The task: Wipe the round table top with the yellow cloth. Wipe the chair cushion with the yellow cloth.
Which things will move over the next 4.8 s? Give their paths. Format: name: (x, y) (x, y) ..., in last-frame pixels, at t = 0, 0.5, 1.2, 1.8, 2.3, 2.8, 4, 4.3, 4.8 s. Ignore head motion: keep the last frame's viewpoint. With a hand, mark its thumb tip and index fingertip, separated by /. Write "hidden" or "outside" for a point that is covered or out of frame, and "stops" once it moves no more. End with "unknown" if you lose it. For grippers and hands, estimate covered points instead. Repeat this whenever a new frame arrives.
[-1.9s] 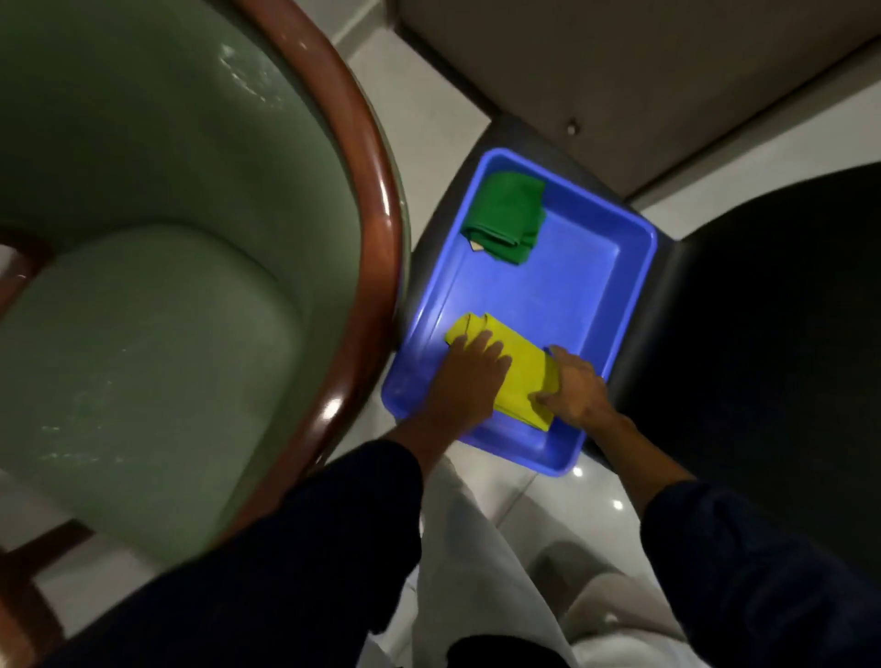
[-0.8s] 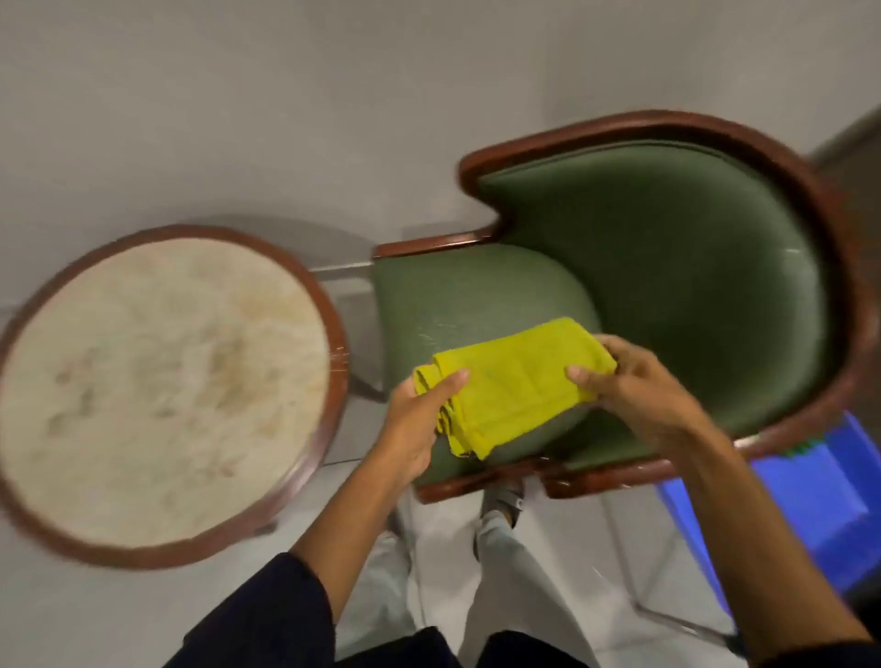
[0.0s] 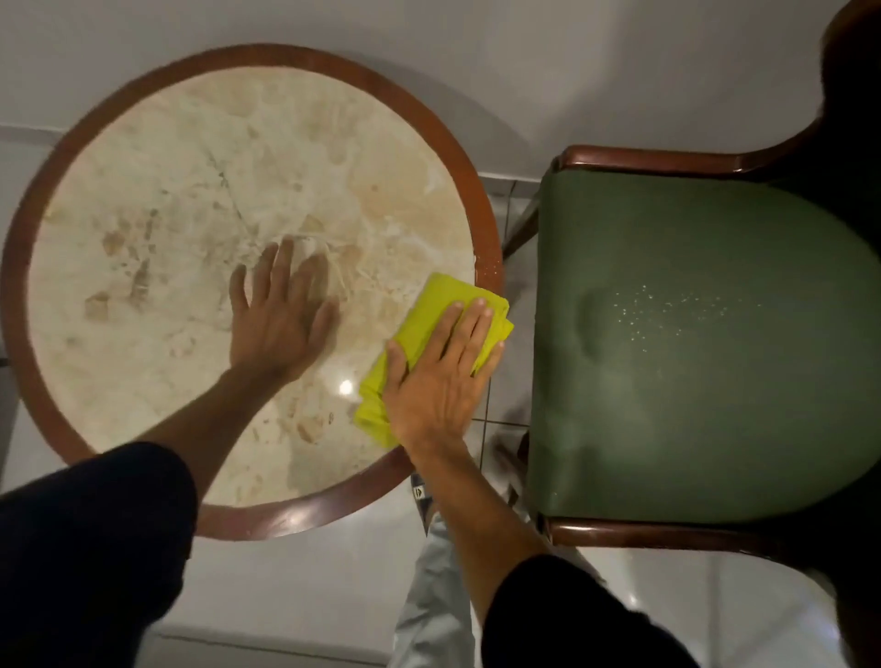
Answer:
yellow cloth: (432, 355) (423, 215) (424, 215) (441, 391) (631, 380) (612, 366) (788, 331) (667, 451) (614, 218)
left hand: (332, 302)/(311, 260) (314, 286)/(299, 246) (300, 279)/(286, 241) (415, 377)/(399, 362) (575, 371)/(591, 350) (629, 354)/(576, 309) (782, 358)/(820, 331) (655, 487)/(702, 469) (626, 221)/(614, 183)
right hand: (397, 341)/(460, 312) (397, 202)/(457, 174) (397, 207)/(442, 167) (438, 387)/(471, 405) (644, 380)/(647, 375) (718, 438)/(769, 438) (744, 460)/(776, 451) (831, 507)/(830, 487) (760, 461)/(805, 473)

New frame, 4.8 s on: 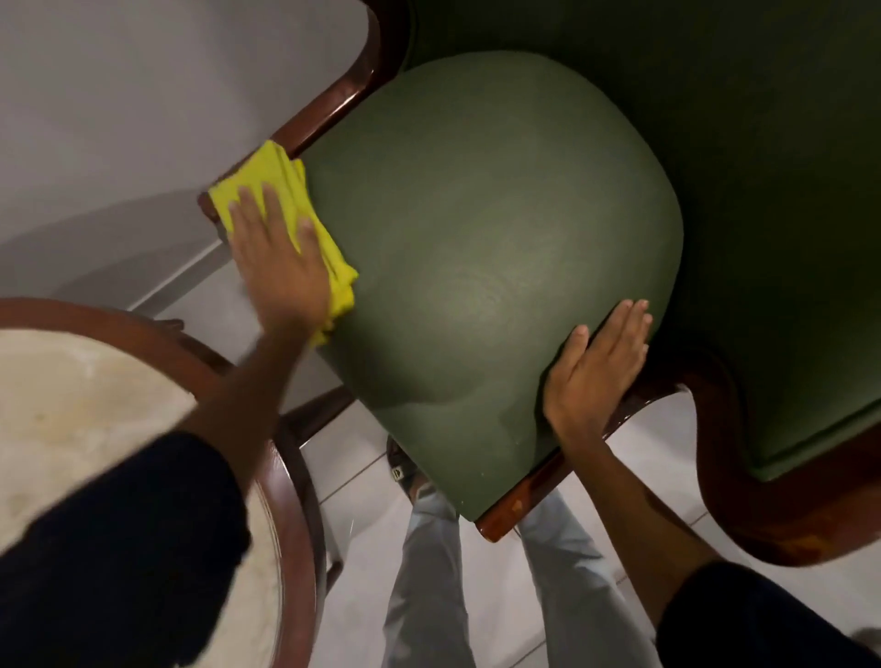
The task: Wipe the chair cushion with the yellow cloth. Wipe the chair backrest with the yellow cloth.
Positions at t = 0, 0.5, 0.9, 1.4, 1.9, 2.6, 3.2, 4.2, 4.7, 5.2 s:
yellow cloth: (285, 237) (498, 464) (453, 389) (380, 384) (411, 416) outside outside outside outside outside
left hand: (303, 226)/(264, 199) (523, 489)/(555, 460) (468, 399)/(473, 356) (380, 361)/(326, 359) (374, 413)/(370, 406) outside outside outside outside outside
right hand: (588, 330)/(631, 306) (531, 193)/(570, 162) (533, 179)/(548, 134) (526, 183)/(545, 136) (429, 343)/(458, 309) outside outside outside outside outside

